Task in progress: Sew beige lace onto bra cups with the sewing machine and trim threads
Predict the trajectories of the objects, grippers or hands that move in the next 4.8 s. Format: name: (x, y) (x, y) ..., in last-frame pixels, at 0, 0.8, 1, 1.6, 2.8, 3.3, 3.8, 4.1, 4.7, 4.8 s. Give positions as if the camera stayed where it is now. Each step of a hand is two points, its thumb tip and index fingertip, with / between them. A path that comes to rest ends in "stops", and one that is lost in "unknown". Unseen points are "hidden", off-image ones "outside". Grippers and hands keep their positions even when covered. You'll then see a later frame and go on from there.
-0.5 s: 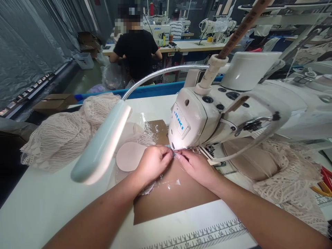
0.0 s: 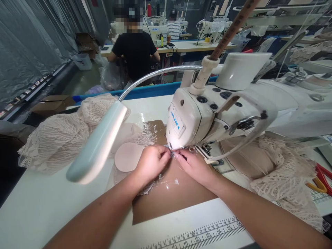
dark metal thread snips: hidden (217, 163) (217, 163) (217, 163) (217, 163) (217, 163) (217, 163) (217, 163) (217, 163) (207, 166)
left hand: (170, 151)/(168, 161) (171, 152)/(170, 161) (171, 152)/(169, 161) (171, 152)/(170, 161) (170, 152)/(169, 160) (178, 161)/(173, 170) (173, 182)/(172, 190) (182, 171)/(183, 170) (188, 180)/(182, 188) (184, 176)/(180, 185)
right hand: (176, 154)/(172, 153) (176, 153)/(171, 152) (176, 153)/(173, 152) (175, 151)/(172, 151) (182, 162)/(180, 166) (182, 178)/(180, 184) (181, 159)/(174, 156) (183, 163)/(184, 171) (205, 174)/(203, 180) (209, 167)/(202, 164)

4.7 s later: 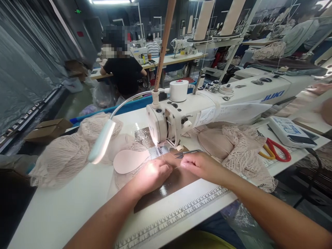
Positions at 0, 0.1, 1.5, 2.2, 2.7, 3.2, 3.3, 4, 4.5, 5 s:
dark metal thread snips: (187, 154) (186, 156) (187, 182) (185, 157) (196, 155) stops
left hand: (172, 168)/(169, 176) (169, 166)/(168, 174) (174, 167)/(173, 173) (156, 148)/(155, 152) (158, 151)/(158, 158) stops
right hand: (184, 162)/(184, 167) (188, 156)/(184, 156) (178, 174)/(176, 171) (181, 155)/(176, 153) (166, 154)/(160, 150) stops

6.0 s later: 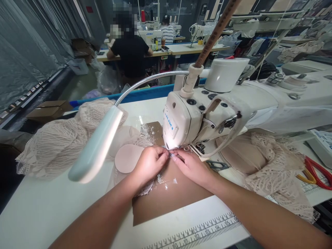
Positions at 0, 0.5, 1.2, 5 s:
beige bra cup with lace: (130, 161) (130, 161) (131, 161) (139, 174)
left hand: (169, 153)/(167, 162) (169, 152)/(167, 162) (170, 152)/(167, 162) (159, 177)/(161, 166)
right hand: (174, 156)/(169, 152) (174, 156)/(169, 152) (174, 154)/(171, 154) (187, 193)/(183, 178)

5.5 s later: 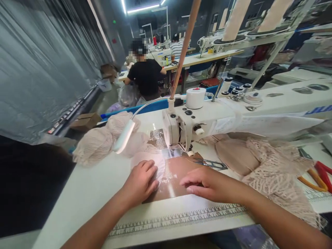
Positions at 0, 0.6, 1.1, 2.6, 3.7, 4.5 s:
beige bra cup with lace: (148, 169) (159, 191) (160, 178) (158, 177) (155, 178) (160, 189)
dark metal thread snips: (212, 164) (212, 164) (212, 164) hidden (206, 161) (192, 172)
left hand: (157, 182)/(161, 171) (165, 172)/(171, 164) (153, 163)/(156, 158) (168, 172)/(163, 157) (157, 163)/(156, 151) (165, 172)/(162, 166)
right hand: (188, 189)/(183, 192) (183, 167)/(181, 172) (182, 170)/(182, 177) (188, 160)/(180, 160) (203, 159)/(201, 158) (187, 172)/(182, 169)

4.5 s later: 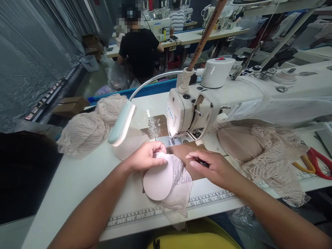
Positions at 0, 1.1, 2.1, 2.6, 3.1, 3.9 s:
beige bra cup with lace: (163, 180) (166, 176) (165, 178) (166, 181) (167, 181) (171, 174)
dark metal thread snips: (200, 162) (186, 153) (185, 155) (181, 156) (182, 156) (187, 150)
left hand: (168, 162)/(164, 156) (168, 165)/(170, 148) (173, 158)/(177, 157) (175, 162)/(174, 164) (177, 163)/(176, 165) (162, 149)/(157, 152)
right hand: (193, 161)/(186, 157) (180, 158)/(173, 155) (180, 157)/(175, 155) (176, 157)/(173, 157) (175, 158)/(172, 152) (180, 152)/(183, 154)

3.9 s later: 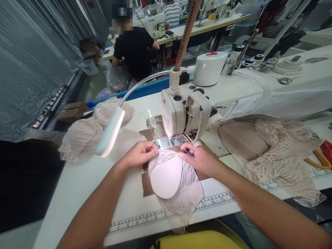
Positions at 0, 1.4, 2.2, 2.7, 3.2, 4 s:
beige bra cup with lace: (170, 178) (171, 193) (197, 184) (203, 197) stops
beige bra cup with lace: (128, 144) (128, 144) (141, 167) (146, 182) (148, 180) (151, 183)
dark metal thread snips: (185, 152) (179, 163) (194, 180) (170, 157) (170, 156) (173, 154)
left hand: (160, 152)/(156, 155) (174, 168)/(176, 168) (147, 150)/(146, 150) (153, 158)/(154, 157) (151, 160)/(152, 159) (160, 160)/(160, 161)
right hand: (179, 154)/(182, 156) (174, 166)/(172, 164) (202, 179)/(200, 183) (159, 160)/(162, 163) (162, 162)/(162, 159) (171, 154)/(166, 151)

